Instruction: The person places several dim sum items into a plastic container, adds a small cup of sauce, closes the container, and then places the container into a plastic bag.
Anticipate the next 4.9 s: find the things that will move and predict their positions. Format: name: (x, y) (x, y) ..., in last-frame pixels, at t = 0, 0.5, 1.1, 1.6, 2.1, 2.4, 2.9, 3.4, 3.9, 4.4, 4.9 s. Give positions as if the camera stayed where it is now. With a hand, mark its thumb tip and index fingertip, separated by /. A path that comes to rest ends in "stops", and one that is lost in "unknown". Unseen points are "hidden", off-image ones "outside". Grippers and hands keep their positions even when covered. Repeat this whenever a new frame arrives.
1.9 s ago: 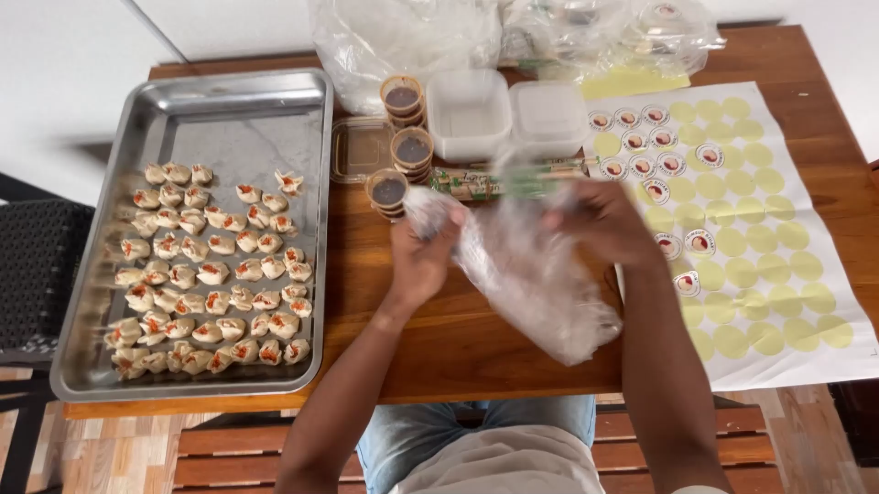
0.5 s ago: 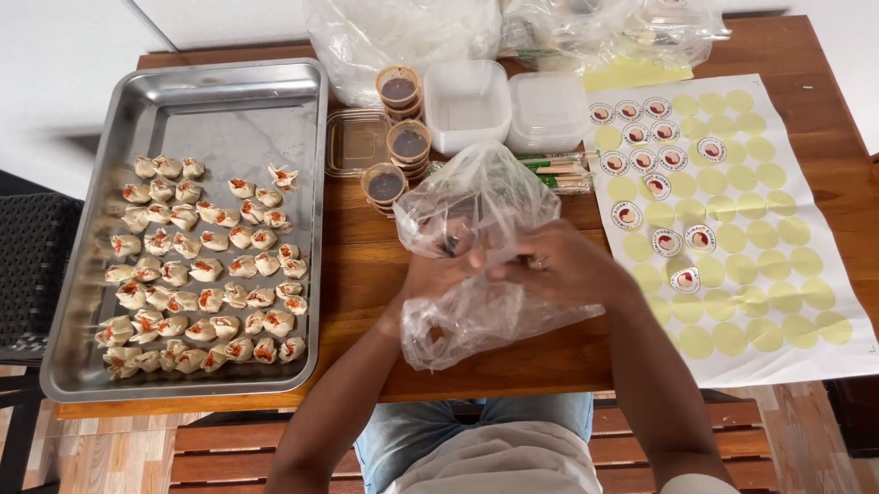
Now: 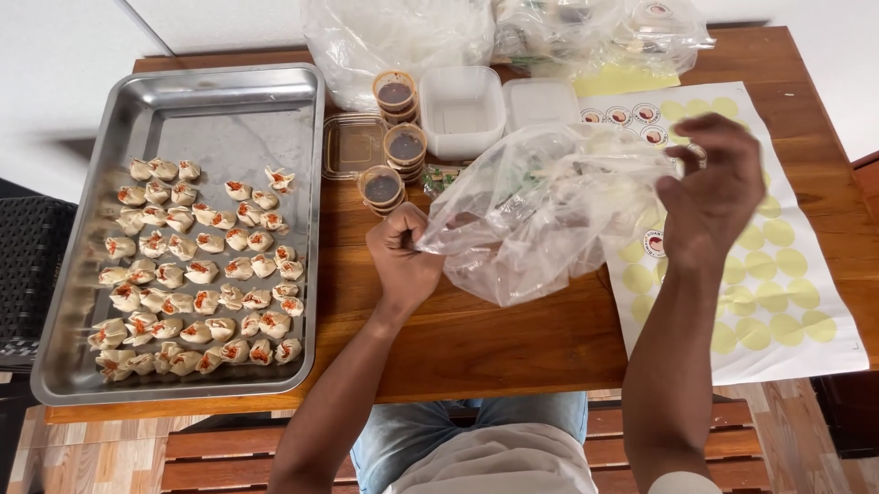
clear plastic bag: (533, 213) (519, 237) (535, 214) (528, 238) (523, 265) (521, 274) (504, 262) (500, 255) stops
left hand: (441, 230)/(415, 251) (500, 237)/(455, 227) (479, 235)/(455, 238) (483, 231)/(441, 213) (516, 279)/(527, 261) (503, 278)/(492, 247) (446, 226)/(446, 224) (490, 271)/(480, 233) (500, 287)/(475, 224) (481, 286)/(472, 222) (501, 281)/(501, 242)
right hand: (660, 181)/(697, 142) (557, 241)/(544, 219) (591, 204)/(597, 217) (552, 260)/(557, 250) (495, 317)/(486, 294) (507, 310)/(516, 311) (511, 298)/(544, 320) (531, 286)/(514, 216) (498, 270)/(484, 237) (531, 282)/(505, 221) (530, 280)/(502, 219)

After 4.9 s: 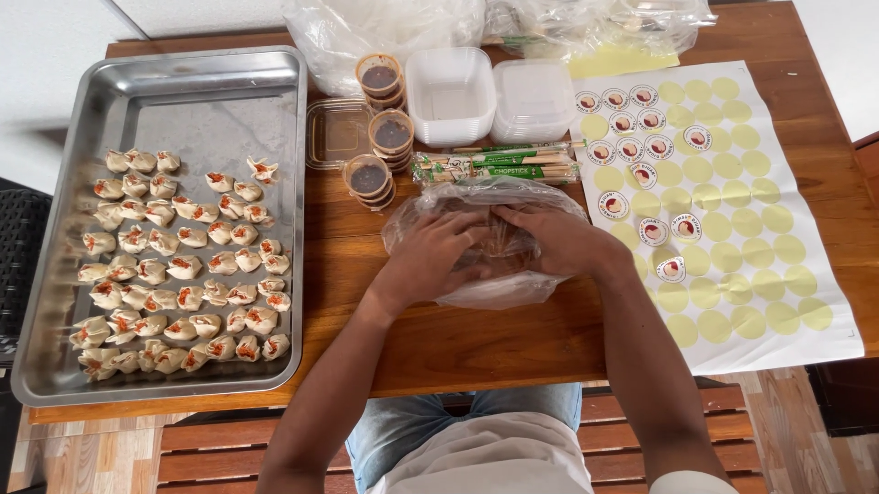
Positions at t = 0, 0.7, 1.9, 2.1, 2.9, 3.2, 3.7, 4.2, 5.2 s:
clear square plastic container: (450, 92) (450, 92) (450, 92) (450, 92) (447, 90) (451, 81) (477, 218) (488, 229) (494, 234)
left hand: (490, 272)/(490, 232) (470, 250)/(463, 214) (479, 264)/(476, 228) (481, 261)/(475, 230) (474, 257)/(473, 230) (476, 254)/(470, 230) (479, 257)/(466, 218) (488, 282)/(464, 176) (492, 287)/(472, 190)
right hand: (520, 270)/(492, 208) (528, 251)/(513, 213) (505, 189)/(497, 174) (490, 152)/(475, 130) (482, 125)/(466, 117) (479, 105)/(476, 101) (520, 224)/(507, 219) (499, 282)/(502, 272) (511, 292)/(486, 191)

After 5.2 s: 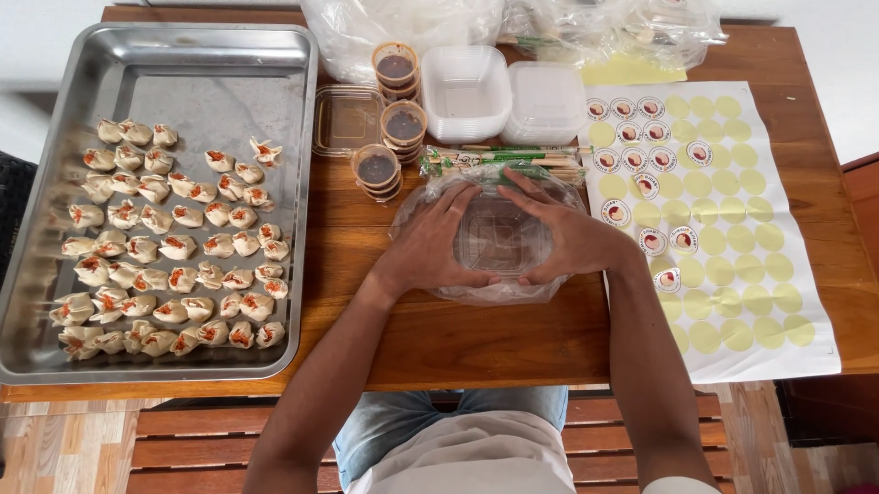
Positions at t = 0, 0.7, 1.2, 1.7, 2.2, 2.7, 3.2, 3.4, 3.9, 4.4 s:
left hand: (498, 286)/(483, 188) (498, 285)/(483, 185) (502, 288)/(492, 190) (501, 287)/(491, 187) (501, 287)/(489, 190) (503, 286)/(491, 190) (505, 279)/(491, 188) (501, 262)/(486, 187) (348, 211)/(334, 196) (260, 207)/(258, 188)
right hand: (516, 292)/(497, 189) (545, 237)/(533, 168) (645, 180)/(667, 166) (646, 185)/(652, 176) (653, 188)/(650, 169) (631, 150)/(639, 128) (500, 117)/(498, 108) (461, 158)/(461, 159) (471, 180)/(469, 179) (475, 184)/(475, 180)

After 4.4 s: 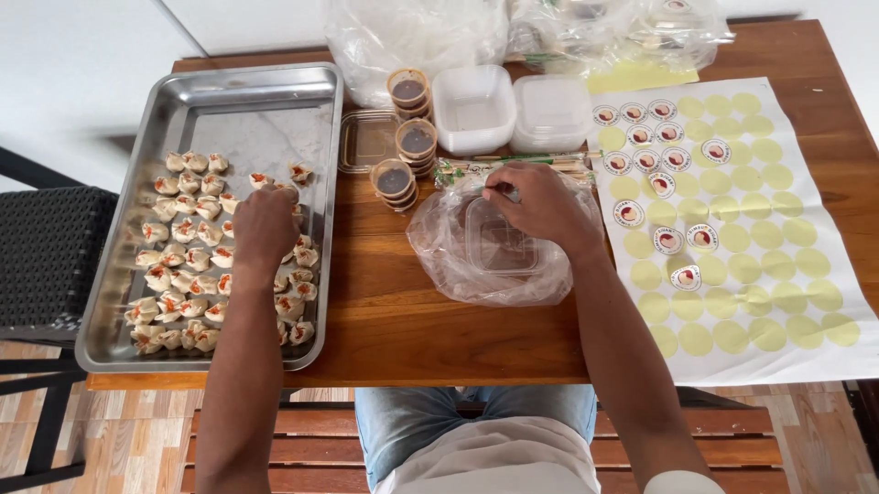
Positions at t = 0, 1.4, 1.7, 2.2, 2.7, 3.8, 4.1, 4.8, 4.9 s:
dim sum dumpling with orange topping: (297, 211) (497, 183) stops
left hand: (297, 224)/(295, 207) (499, 195)/(487, 175) (502, 195)/(494, 173) (506, 194)/(494, 171) (506, 192)/(494, 168) (497, 195)/(489, 172) (494, 193)/(487, 175) (496, 192)/(491, 167) (498, 192)/(492, 165)
right hand: (484, 193)/(485, 189) (504, 207)/(501, 173) (503, 194)/(505, 175) (502, 192)/(504, 181) (501, 185)/(497, 171) stops

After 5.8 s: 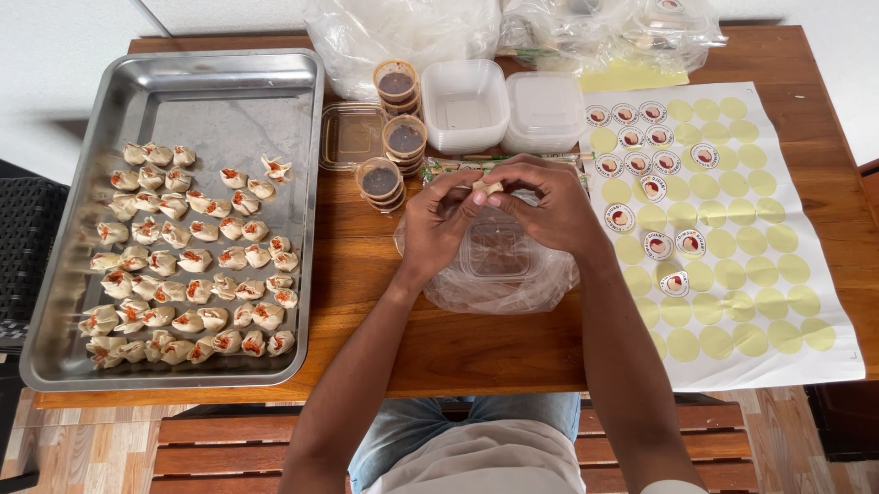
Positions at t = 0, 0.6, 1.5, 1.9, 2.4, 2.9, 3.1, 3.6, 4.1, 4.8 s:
dim sum dumpling with orange topping: (488, 188) (485, 224) stops
dim sum dumpling with orange topping: (246, 202) (246, 202) (246, 202) (246, 202) hidden hidden hidden (364, 171) (491, 174) (497, 167)
left hand: (486, 193)/(483, 172) (464, 199)/(481, 183) (462, 201)/(481, 186) (423, 187)/(433, 173) (254, 212)/(250, 191) (253, 206)/(233, 198) (255, 205)/(235, 198) (366, 175)/(354, 158) (496, 179)/(481, 162) (479, 187)/(468, 158)
right hand: (489, 198)/(484, 179) (475, 234)/(465, 211) (474, 240)/(469, 223) (468, 238)/(467, 230) (473, 229)/(473, 213) (470, 228)/(474, 211) (472, 229)/(476, 211) (478, 210)/(475, 197) (492, 186)/(497, 160) (502, 177)/(496, 151)

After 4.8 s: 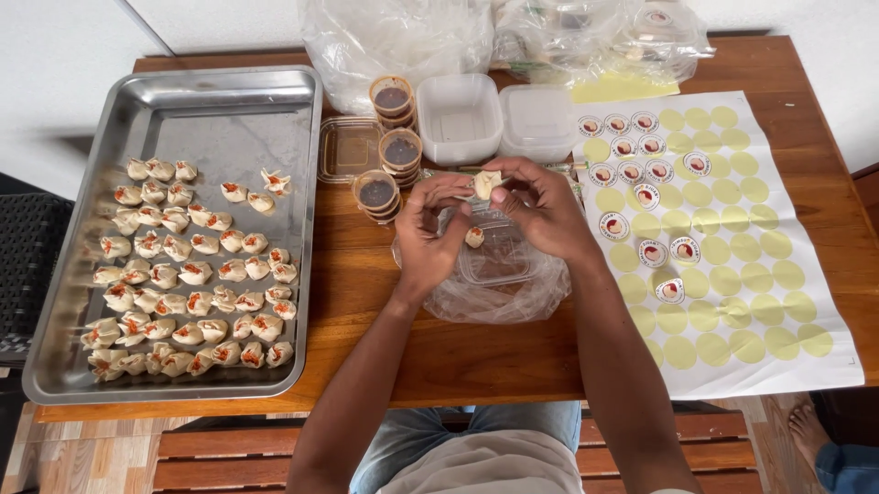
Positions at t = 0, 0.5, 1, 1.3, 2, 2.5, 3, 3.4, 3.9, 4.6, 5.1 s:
dim sum dumpling with orange topping: (486, 184) (473, 203) (478, 201) (472, 201) (485, 193) (482, 216) (483, 211) (476, 203) (477, 199) (482, 202) (487, 231)
left hand: (471, 203)/(460, 175) (444, 187)/(458, 181) (467, 195)/(465, 190) (455, 192)/(457, 198) (456, 189)/(450, 197) (466, 214)/(474, 186) (486, 218)/(487, 194) (481, 209)/(475, 182) (482, 211)/(476, 184) (486, 210)/(480, 187) (467, 212)/(482, 191)
right hand: (494, 193)/(487, 168) (482, 211)/(470, 188) (485, 210)/(476, 187) (481, 210)/(474, 185) (492, 201)/(487, 177) (483, 217)/(480, 201) (491, 212)/(488, 201) (485, 215)/(478, 191) (488, 206)/(484, 183) (488, 212)/(483, 192) (492, 234)/(478, 220)

